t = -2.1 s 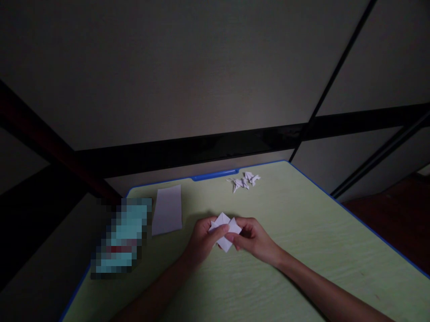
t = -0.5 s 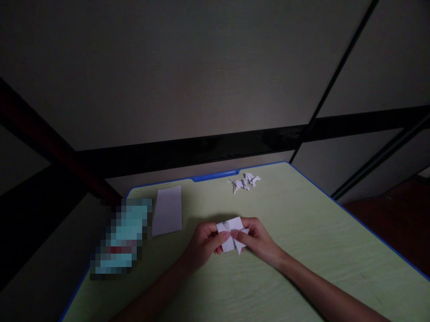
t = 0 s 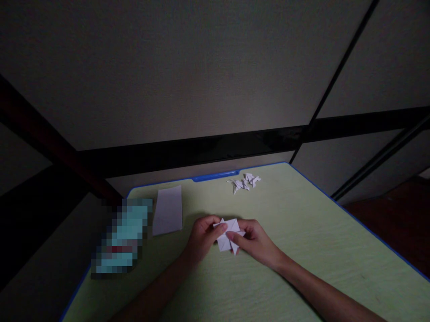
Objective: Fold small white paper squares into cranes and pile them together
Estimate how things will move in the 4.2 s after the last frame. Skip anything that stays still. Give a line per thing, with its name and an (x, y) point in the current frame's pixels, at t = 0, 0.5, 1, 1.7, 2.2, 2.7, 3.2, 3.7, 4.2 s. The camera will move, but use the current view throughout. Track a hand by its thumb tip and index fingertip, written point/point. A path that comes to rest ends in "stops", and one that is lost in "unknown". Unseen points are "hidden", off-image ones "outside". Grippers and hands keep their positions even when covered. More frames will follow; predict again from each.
partly folded white origami paper: (229, 235) (229, 220) (231, 222) (230, 238) (229, 243) (229, 240) (228, 240) stops
left hand: (227, 226)/(222, 234) (225, 223)/(226, 222) (226, 229)/(226, 224) (223, 232)/(229, 238) (222, 240)/(231, 239) (208, 254)/(232, 243) (217, 255)/(234, 246) (212, 253)/(232, 255) (216, 249)/(229, 252)
right hand: (226, 236)/(225, 243) (232, 224)/(235, 224) (235, 221)/(239, 223) (235, 236)/(233, 240) (243, 248)/(230, 243) (247, 248)/(234, 249) (234, 259)/(235, 251) (231, 254)/(229, 254) (232, 244)/(229, 251)

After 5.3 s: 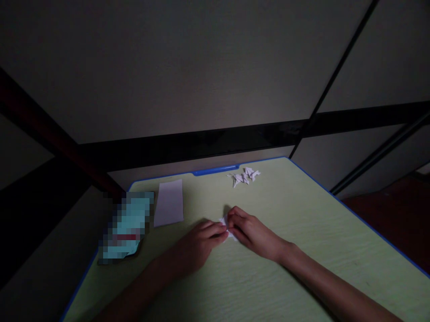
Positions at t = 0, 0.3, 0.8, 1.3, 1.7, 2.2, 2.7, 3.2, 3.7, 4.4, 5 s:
left hand: (219, 243)/(234, 235) (219, 244)/(232, 236) (220, 243)/(234, 236) (217, 242)/(233, 237) (219, 243)/(232, 238) (219, 241)/(231, 244) (217, 240)/(226, 248) (213, 240)/(226, 244) (219, 244)/(231, 239) (215, 241)/(226, 240) (220, 245)/(230, 240)

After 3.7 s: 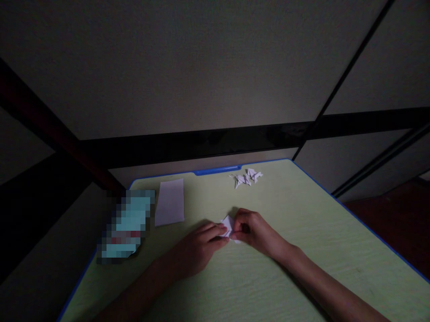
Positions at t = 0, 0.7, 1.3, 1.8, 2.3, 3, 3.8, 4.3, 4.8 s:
left hand: (220, 246)/(231, 241) (216, 243)/(227, 242) (221, 247)/(230, 242) (214, 244)/(226, 242) (211, 244)/(226, 244) (216, 247)/(231, 242) (216, 243)/(232, 242) stops
right hand: (230, 236)/(238, 237) (232, 236)/(239, 238) (229, 236)/(239, 237) (232, 238)/(238, 238) (235, 239)/(237, 240) (232, 238)/(238, 237) (236, 230)/(234, 233) (238, 229)/(234, 235) (238, 247)/(231, 241)

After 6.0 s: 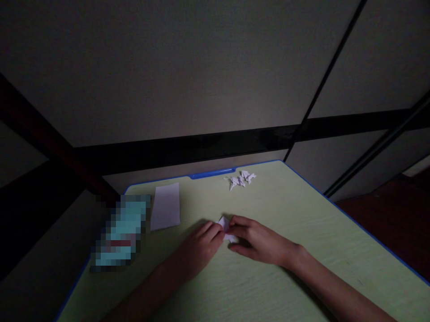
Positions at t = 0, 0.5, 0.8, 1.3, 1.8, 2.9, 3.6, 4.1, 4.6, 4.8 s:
left hand: (220, 241)/(224, 241) (223, 252)/(226, 240) (212, 234)/(218, 229) (210, 232)/(211, 228) (213, 231)/(217, 231) (215, 234)/(223, 235) (215, 237)/(223, 237) (208, 236)/(222, 232) (208, 241)/(224, 235) (208, 236)/(224, 235)
right hand: (232, 248)/(226, 240) (231, 257)/(229, 242) (232, 254)/(226, 241) (227, 262)/(217, 238) (228, 258)/(219, 238) (232, 255)/(219, 237) (232, 252)/(218, 236) (234, 251)/(222, 240) (233, 249)/(221, 238) (232, 247)/(220, 238)

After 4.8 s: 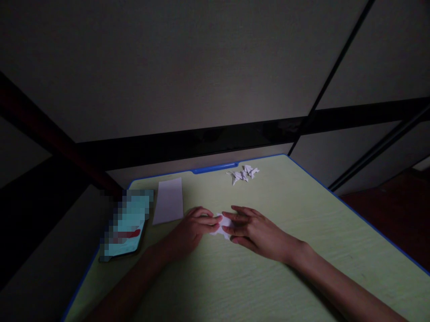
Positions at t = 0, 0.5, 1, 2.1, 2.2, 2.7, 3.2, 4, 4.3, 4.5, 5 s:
left hand: (211, 230)/(227, 229) (203, 223)/(217, 226) (212, 231)/(225, 233) (200, 233)/(223, 233) (204, 233)/(224, 232) (198, 234)/(221, 229) (212, 236)/(226, 232) (216, 243)/(232, 235) (217, 222)/(216, 200) (230, 225)/(230, 221) (223, 219)/(225, 223)
right hand: (235, 241)/(223, 232) (236, 241)/(223, 232) (236, 241)/(223, 233) (232, 237)/(223, 233) (232, 237)/(224, 234) (232, 235)/(224, 230) (232, 231)/(226, 223) (233, 224)/(234, 220) (233, 219)/(235, 216) (229, 223)/(234, 219) (228, 222)/(233, 223)

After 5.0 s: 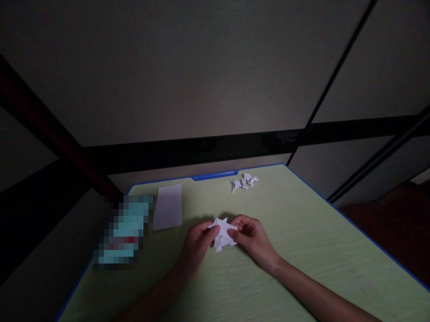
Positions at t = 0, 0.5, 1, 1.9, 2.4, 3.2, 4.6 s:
partly folded white origami paper: (223, 233) (223, 234) (225, 238) (224, 239) (224, 240) (221, 243) (216, 242)
left hand: (222, 227)/(223, 231) (220, 228)/(222, 235) (222, 231)/(222, 240) (219, 227)/(222, 233) (220, 228)/(224, 233) (215, 226)/(217, 240) (216, 228)/(213, 240)
right hand: (227, 231)/(232, 232) (226, 230)/(232, 232) (227, 231)/(233, 231) (225, 232)/(232, 233) (227, 235)/(226, 237) (228, 242)/(217, 237) (226, 250)/(218, 245)

